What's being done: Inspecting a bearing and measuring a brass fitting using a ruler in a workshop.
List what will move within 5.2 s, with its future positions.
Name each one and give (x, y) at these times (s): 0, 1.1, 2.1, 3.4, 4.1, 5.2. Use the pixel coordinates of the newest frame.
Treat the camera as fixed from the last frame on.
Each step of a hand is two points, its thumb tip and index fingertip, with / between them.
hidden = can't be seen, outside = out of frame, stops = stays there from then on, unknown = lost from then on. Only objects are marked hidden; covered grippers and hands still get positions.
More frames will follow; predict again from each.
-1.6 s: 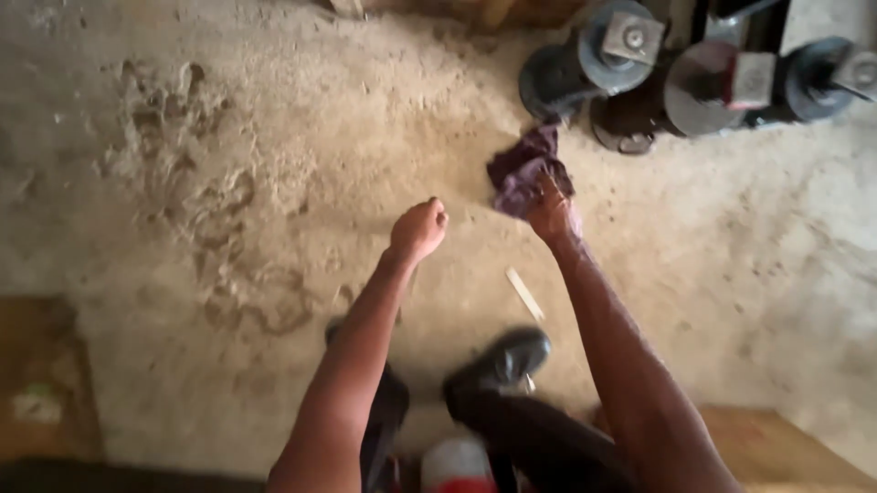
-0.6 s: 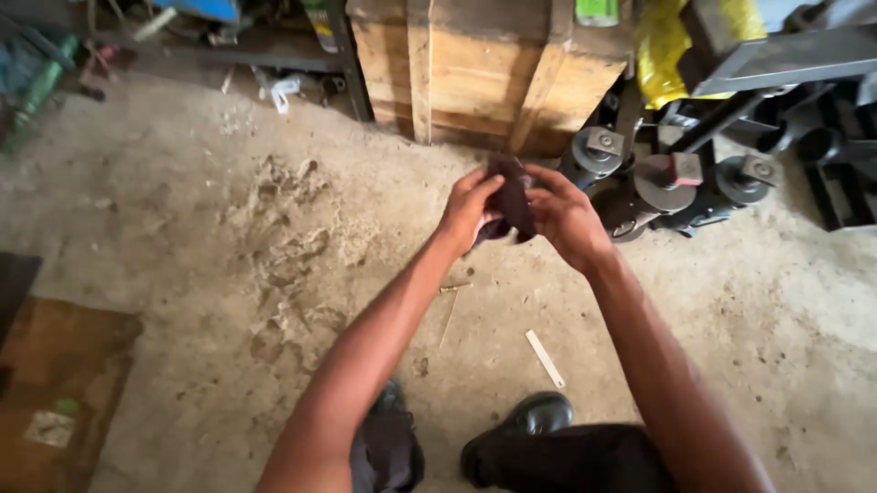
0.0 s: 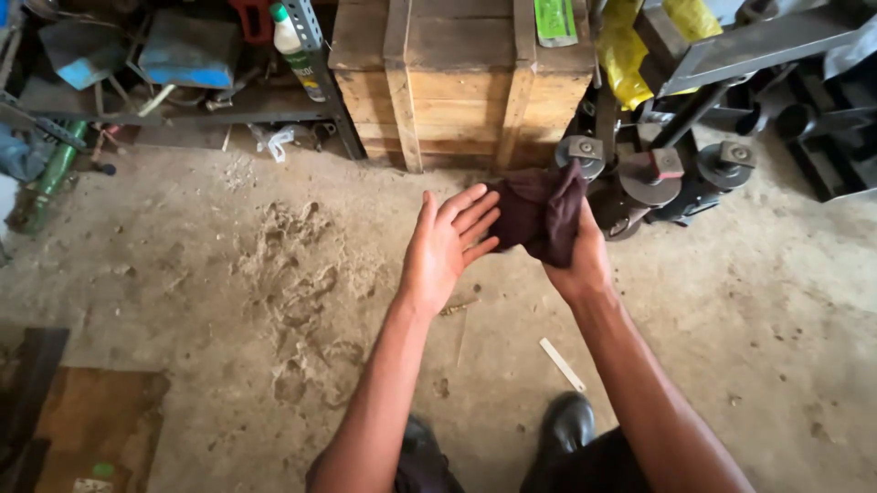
dark maroon rag: (537, 214) (541, 209) (469, 217) (461, 223) (498, 232) (550, 219)
left hand: (426, 195)/(482, 185) (500, 217)/(543, 224) (458, 209)/(465, 196) (468, 210)/(498, 211) (445, 203)/(481, 191) (460, 315)/(458, 309)
right hand: (580, 190)/(547, 170) (560, 193)/(549, 189) (551, 192)/(483, 199) (495, 229)/(494, 192) (498, 222)/(494, 219) (559, 219)/(563, 213)

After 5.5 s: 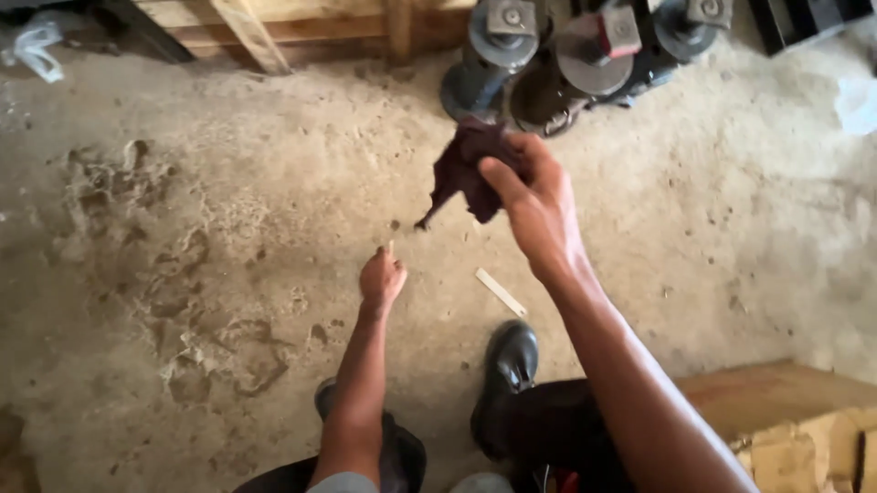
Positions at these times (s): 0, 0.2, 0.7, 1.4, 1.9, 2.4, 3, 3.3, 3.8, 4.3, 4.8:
dark maroon rag: (470, 167) (473, 166) (478, 170) (490, 160) (448, 204) (450, 238) (415, 148) (432, 153) (382, 170) (375, 230) (373, 253)
steel ruler: (500, 292) (500, 292) (502, 290) (409, 209) (490, 341) (439, 242) (393, 82) (394, 76) (340, 156) (293, 227) (260, 219)
brass fitting: (391, 255) hidden hidden hidden (434, 262) (396, 230) (350, 172) (342, 178) (326, 190) (308, 203) (232, 178)
left hand: (397, 258)/(389, 257) (464, 257)/(463, 260) (479, 274)/(482, 268) (400, 224)/(392, 222) (462, 273)/(463, 282) (426, 206)/(438, 204) (381, 169)/(388, 139) (396, 200)/(397, 181) (375, 190)/(383, 162) (348, 179)/(361, 175) (278, 152)/(294, 159)
right hand: (489, 161)/(493, 142) (486, 166)/(489, 149) (493, 169)/(497, 156) (507, 147)/(511, 136) (492, 172)/(494, 159) (463, 209)/(444, 178) (425, 135)/(418, 112) (455, 122)/(436, 93) (405, 190)/(402, 158) (372, 200)/(389, 133) (371, 212)/(377, 213)

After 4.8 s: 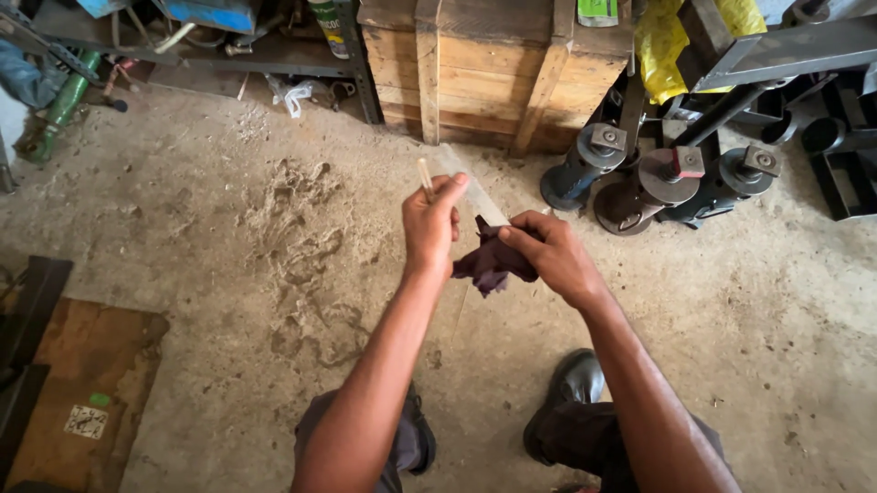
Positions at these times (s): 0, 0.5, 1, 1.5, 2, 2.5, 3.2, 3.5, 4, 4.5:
dark maroon rag: (495, 259) (518, 225) (545, 206) (512, 218) (502, 185) (499, 177) (515, 174) (500, 184) (505, 181) (524, 192)
steel ruler: (474, 192) (508, 213) (531, 232) (518, 212) (534, 195) (567, 186) (557, 189) (528, 204) (549, 193) (570, 185)
brass fitting: (429, 189) (458, 205) (488, 221) (477, 220) (485, 211) (509, 201) (509, 194) (493, 196) (494, 196) (511, 185)
left hand: (462, 180)/(465, 189) (495, 198)/(499, 208) (518, 209)/(520, 219) (493, 196)/(504, 212) (470, 181)/(513, 182) (461, 172)/(491, 176) (494, 184)/(512, 186) (483, 182)/(494, 190) (480, 179)/(495, 184) (517, 202)/(530, 194)
right hand: (505, 228)/(504, 235) (527, 218)/(532, 203) (571, 200)/(569, 190) (515, 242)/(528, 240) (510, 231)/(517, 216) (549, 211)/(544, 222) (555, 208)/(551, 232) (521, 224)/(521, 231) (544, 206)/(526, 221) (540, 217)/(545, 206)

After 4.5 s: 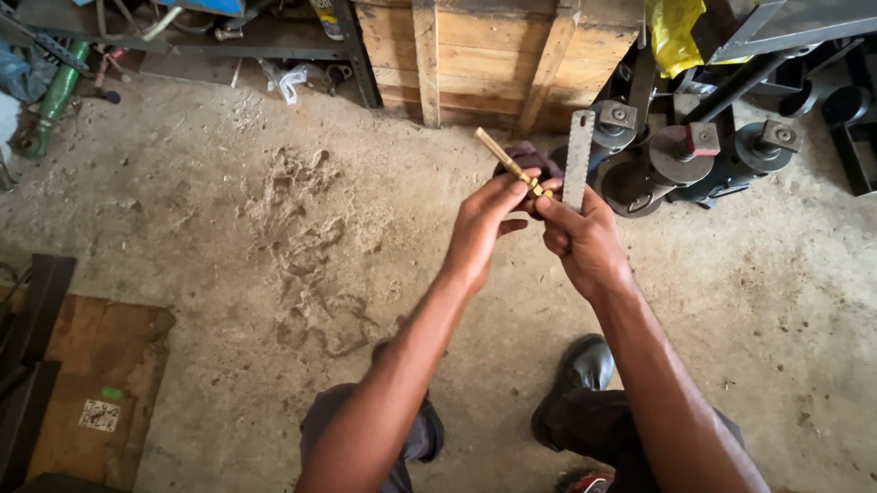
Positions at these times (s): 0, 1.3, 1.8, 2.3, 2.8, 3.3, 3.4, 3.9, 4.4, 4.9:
dark maroon rag: (528, 173) (530, 206) (536, 212) (533, 225) (529, 219) (536, 207) (529, 194) (517, 175) stops
steel ruler: (577, 164) (575, 156) (602, 149) (596, 164) (607, 151) (594, 174) (621, 171) (641, 174) (620, 183) (643, 178)
brass fitting: (514, 166) (549, 194) (570, 184) (548, 180) (561, 176) (534, 184) (527, 177) (531, 177) stops
left hand: (520, 184)/(534, 174) (549, 232)/(529, 206) (537, 190)/(538, 192) (503, 181)/(512, 219) (492, 177)/(513, 214) (527, 205)/(530, 198) (522, 196)/(527, 187) (529, 200)/(522, 177) (529, 203)/(526, 174) (528, 207)/(521, 185)
right hand: (545, 199)/(550, 187) (550, 188)/(548, 186) (577, 174)/(574, 181) (600, 170)/(573, 168) (578, 178)/(572, 173) (575, 181)/(566, 192) (611, 177)/(591, 175) (601, 172)/(601, 160) (574, 184)/(580, 174) (595, 178)/(598, 171)

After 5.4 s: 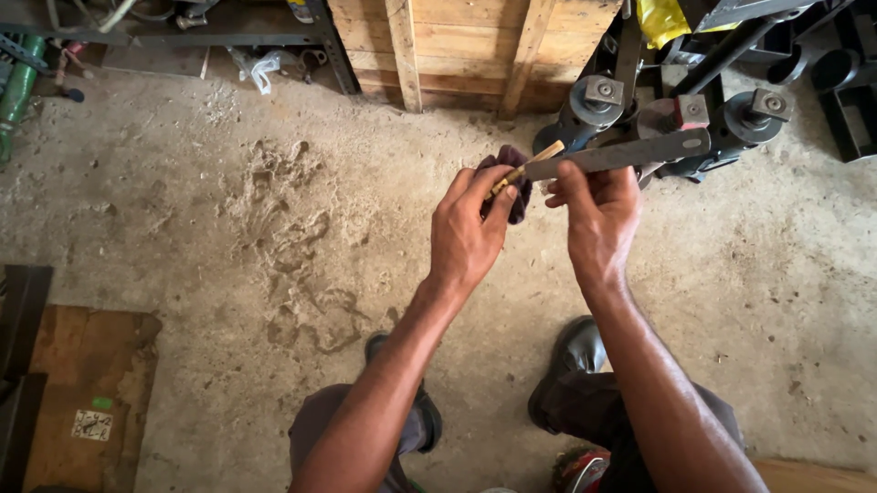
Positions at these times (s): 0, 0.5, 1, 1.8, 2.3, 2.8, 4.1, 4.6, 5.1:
dark maroon rag: (507, 182) (522, 211) (520, 218) (521, 202) (490, 163) (496, 231) (455, 217) (455, 217) (447, 226)
steel ruler: (618, 155) (623, 151) (618, 144) (614, 148) (652, 144) (631, 180) (625, 177) (633, 176) (651, 131)
brass fitting: (522, 168) (524, 179) (524, 186) (523, 173) (516, 163) (522, 163) (533, 175) (535, 178) (515, 155)
left hand: (513, 191)/(506, 169) (521, 198)/(514, 176) (523, 199)/(517, 178) (518, 190)/(512, 176) (507, 185)/(506, 179) (510, 183)/(528, 164) (515, 191)/(537, 185) (522, 195)/(536, 184) (498, 171)/(525, 175)
right hand: (567, 163)/(574, 161) (564, 164)/(569, 162) (560, 165)/(568, 160) (580, 163)/(582, 166) (609, 155)/(610, 153) (560, 178)/(561, 170) (557, 174)/(561, 166) (575, 168)/(581, 164) (593, 144)/(594, 143)

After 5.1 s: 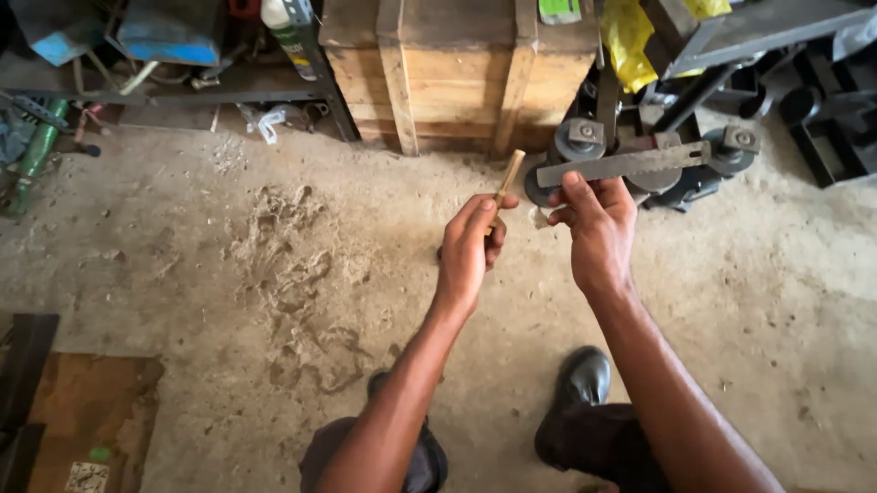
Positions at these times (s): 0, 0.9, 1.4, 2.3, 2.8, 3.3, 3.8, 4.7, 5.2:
dark maroon rag: (441, 253) hidden hidden (489, 250) (484, 240) (486, 247) (486, 250) (511, 245) hidden
steel ruler: (623, 164) (596, 181) (612, 153) (619, 135) (605, 135) (599, 142) (628, 140) (627, 141) (608, 148)
left hand: (487, 202)/(513, 205) (492, 207)/(501, 190) (496, 213)/(506, 199) (487, 178)/(504, 178) (481, 184)/(500, 184) (486, 187)/(504, 185) (486, 188)/(505, 186) (503, 194)/(513, 183) (498, 192)/(509, 182)
right hand: (573, 177)/(574, 176) (540, 190)/(546, 180) (563, 173)/(570, 167) (573, 154)/(569, 160) (553, 159)/(551, 167) (542, 171)/(541, 176) (571, 161)/(569, 172) (573, 168)/(571, 172) (552, 181)/(552, 181)

